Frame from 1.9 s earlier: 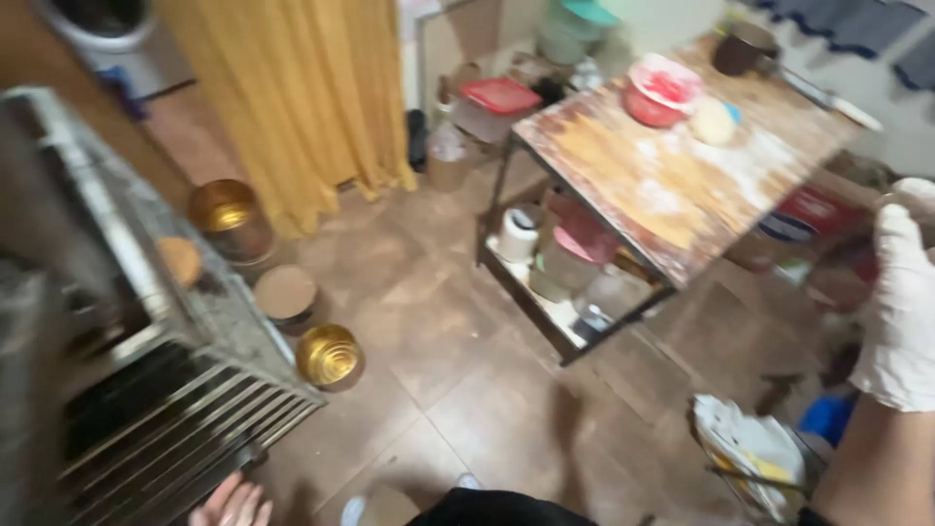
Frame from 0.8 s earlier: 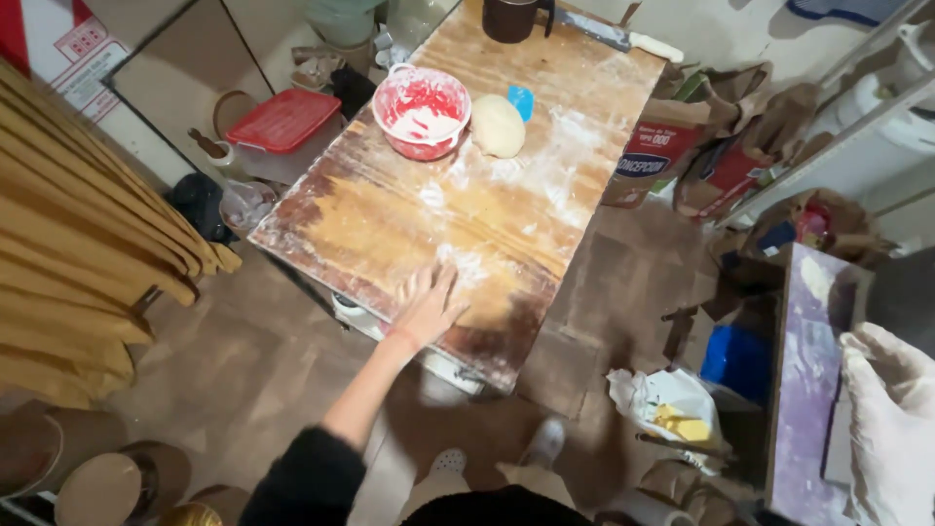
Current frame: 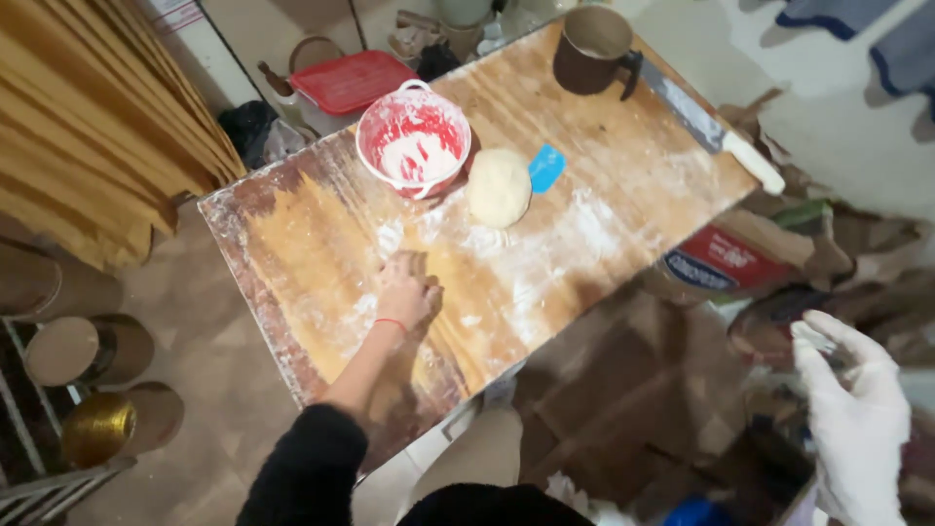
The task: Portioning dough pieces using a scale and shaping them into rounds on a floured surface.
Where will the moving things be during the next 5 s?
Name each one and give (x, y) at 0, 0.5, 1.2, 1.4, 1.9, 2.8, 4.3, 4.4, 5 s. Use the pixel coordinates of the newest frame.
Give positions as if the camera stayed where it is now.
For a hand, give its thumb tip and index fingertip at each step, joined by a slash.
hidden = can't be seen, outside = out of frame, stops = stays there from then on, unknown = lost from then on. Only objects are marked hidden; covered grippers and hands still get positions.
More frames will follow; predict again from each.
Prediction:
red flour bowl with white handles: (415, 140) (414, 137) (501, 56) stops
blue dough scraper: (545, 168) (545, 168) (545, 168) (533, 174) (525, 183) (478, 181) (453, 225) (456, 236) (432, 257)
large pale dough lump: (498, 187) (498, 187) (497, 194) (498, 193) (431, 251) (445, 241) (439, 264) (439, 265) (448, 269)
left hand: (439, 287)/(427, 260) (379, 171)/(368, 172) (513, 162)/(495, 162) (515, 176)/(496, 161) (428, 283)/(393, 287) (466, 246)/(394, 225) (475, 283)/(411, 269) (477, 284)/(418, 266) (476, 281)/(426, 270)
right hand: (803, 345)/(817, 321) (757, 173)/(755, 155) (582, 151)/(569, 132) (546, 173)/(525, 148) (547, 183)/(531, 164) (486, 187)/(477, 176) (460, 225)/(439, 202) (464, 237)/(461, 226) (446, 257)/(446, 250)

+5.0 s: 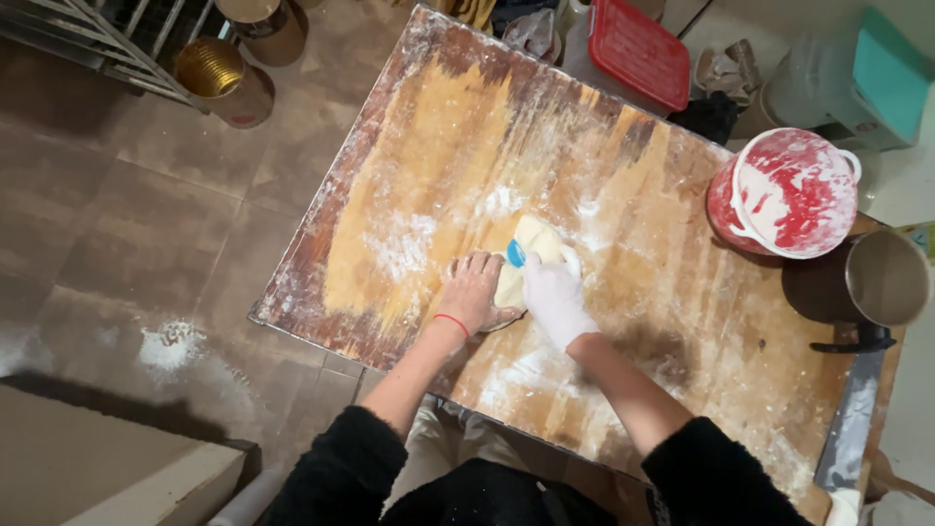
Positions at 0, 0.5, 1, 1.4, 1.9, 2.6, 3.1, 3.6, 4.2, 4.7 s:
blue dough scraper: (516, 256) (611, 218) (646, 262) (646, 265) (618, 264) (590, 271) (601, 275) (606, 268) (583, 267) (485, 275)
large pale dough lump: (513, 281) (476, 296) stops
oval dough piece: hidden (594, 208) (581, 224) stops
left hand: (519, 315)/(499, 260) (478, 287)/(455, 242) (433, 218)/(433, 216) (377, 201)/(378, 196) (137, 240)/(127, 212) (268, 224)/(269, 180) (454, 148)/(456, 122) (329, 106)/(328, 104) (164, 204)/(131, 205) (495, 322)/(464, 259)
right hand: (525, 269)/(532, 265) (611, 228)/(623, 229) (641, 262)/(657, 278) (642, 266)/(656, 281) (614, 267)/(625, 276) (592, 277)/(595, 276) (602, 281)/(608, 284) (610, 280)/(605, 270) (587, 276)/(584, 269) (488, 279)/(506, 284)

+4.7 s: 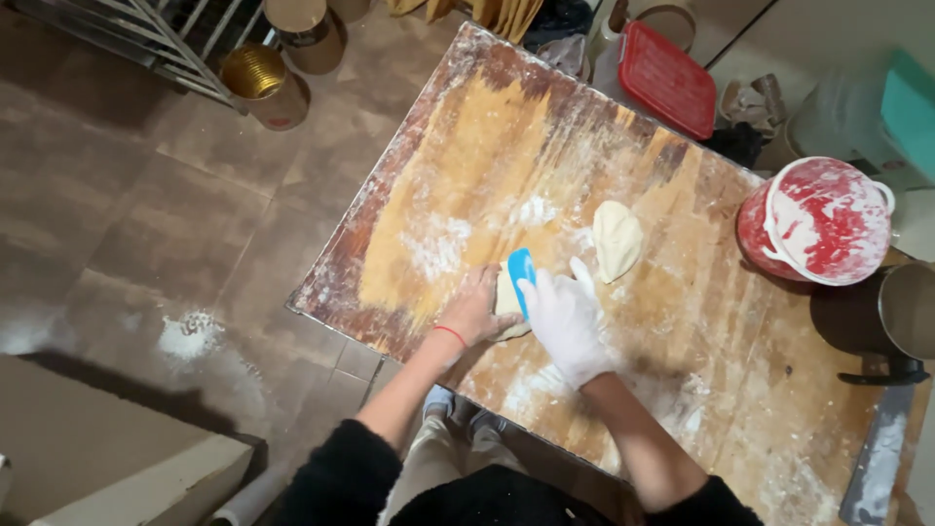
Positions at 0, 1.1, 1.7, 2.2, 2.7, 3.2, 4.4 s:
blue dough scraper: (522, 279) (570, 277) (497, 290) (628, 268) (583, 338) stops
large pale dough lump: (507, 304) (503, 306) (493, 318) (473, 316) (477, 316) (469, 316) (463, 317)
triangular dough piece: hidden hidden (526, 270) (564, 233) stops
left hand: (525, 327)/(497, 264) (501, 347)/(476, 279) (505, 349)/(488, 300) (470, 346)/(443, 274) (480, 330)/(480, 308) (473, 328)/(470, 307) (397, 295)/(398, 286)
right hand: (523, 284)/(540, 290) (566, 273)/(581, 271) (504, 293)/(507, 273) (632, 267)/(641, 282) (587, 342)/(586, 336) (481, 322)/(485, 315) (491, 328)/(492, 314)

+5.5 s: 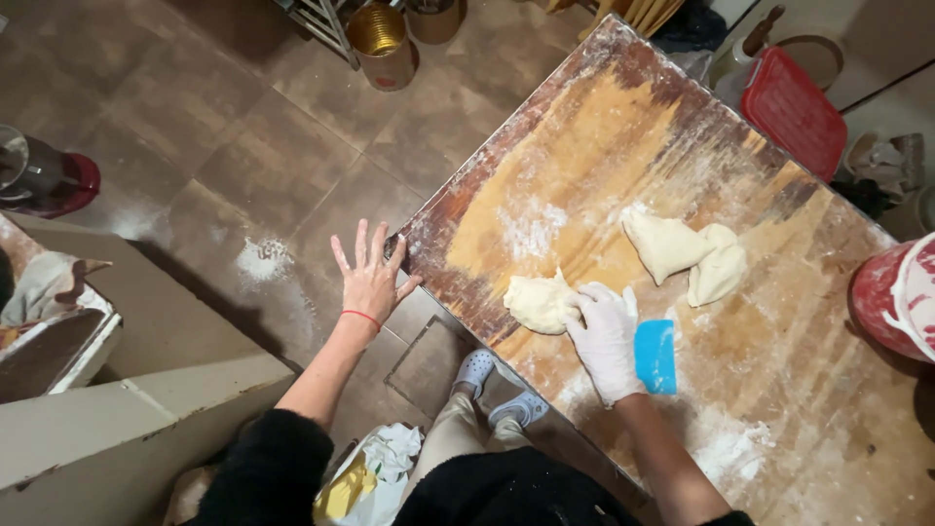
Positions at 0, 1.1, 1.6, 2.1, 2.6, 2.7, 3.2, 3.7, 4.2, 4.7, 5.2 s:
triangular dough piece: (663, 243) (663, 243) (656, 236) (835, 339) outside outside outside outside outside hidden hidden
left hand: (421, 279)/(401, 241) (638, 319)/(630, 297) (652, 268)/(660, 219) (836, 318)/(823, 337) outside outside outside outside outside unknown
right hand: (564, 316)/(569, 300) (772, 343)/(726, 295) (829, 455)/(802, 414) outside outside outside outside outside outside outside outside

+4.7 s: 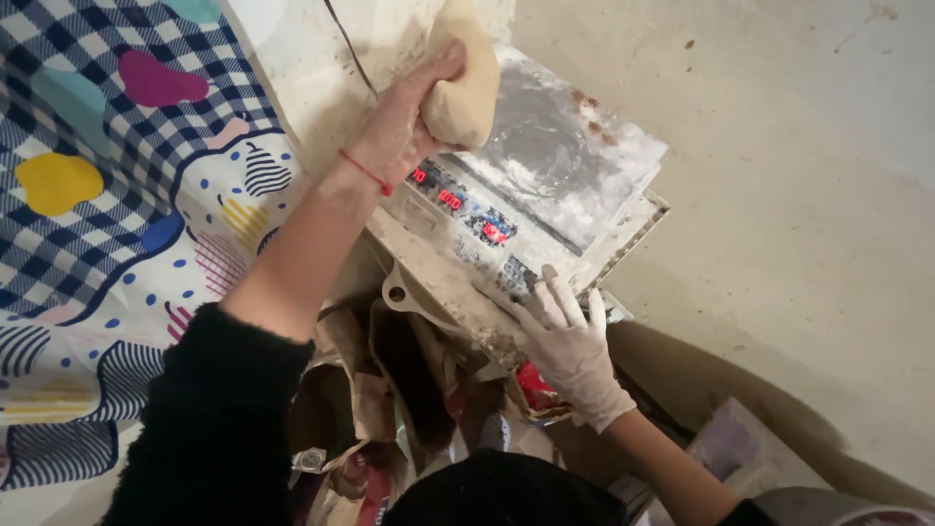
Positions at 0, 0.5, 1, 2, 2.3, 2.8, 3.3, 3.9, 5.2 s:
triangular dough piece: (462, 80) (446, 93) (473, 93) (541, 135) (532, 132) (532, 132) (535, 139) (538, 123) (509, 135)
left hand: (451, 47)/(479, 56) (435, 62)/(463, 72) (475, 68)/(490, 70) (534, 151)/(555, 106) (547, 99)/(567, 29) (538, 128)/(538, 65) (527, 159)/(541, 117) (540, 162)/(539, 100) (539, 21)/(569, 43)
right hand: (521, 336)/(510, 298) (514, 323)/(506, 287) (506, 317)/(482, 270) (589, 334)/(593, 302) (588, 301)/(593, 273) (621, 236)/(640, 192) (542, 172)/(561, 103) (530, 150)/(550, 131) (509, 126)/(547, 11)

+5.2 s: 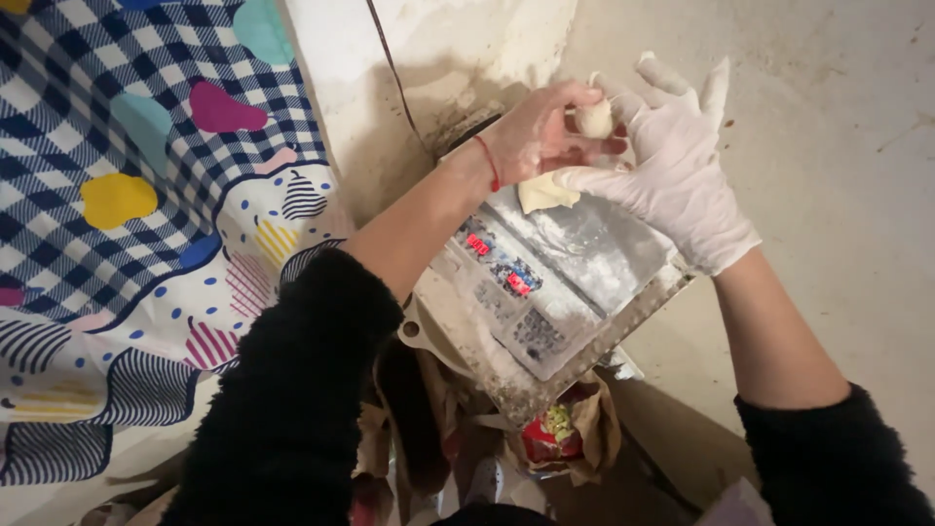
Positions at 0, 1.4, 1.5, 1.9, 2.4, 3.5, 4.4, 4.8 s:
triangular dough piece: (546, 191) (546, 191) (551, 190) (524, 173) outside outside hidden hidden
small dough scrap: (593, 117) (668, 165) (684, 169) (675, 188) (280, 429) outside hidden hidden
left hand: (595, 93)/(619, 114) (588, 165)/(560, 108) (582, 200)/(560, 126) (527, 154)/(518, 139) outside outside unknown
right hand: (554, 188)/(602, 83) (637, 175)/(671, 144) (657, 178)/(694, 143) (652, 197)/(676, 158) (277, 470)/(255, 401) outside unknown

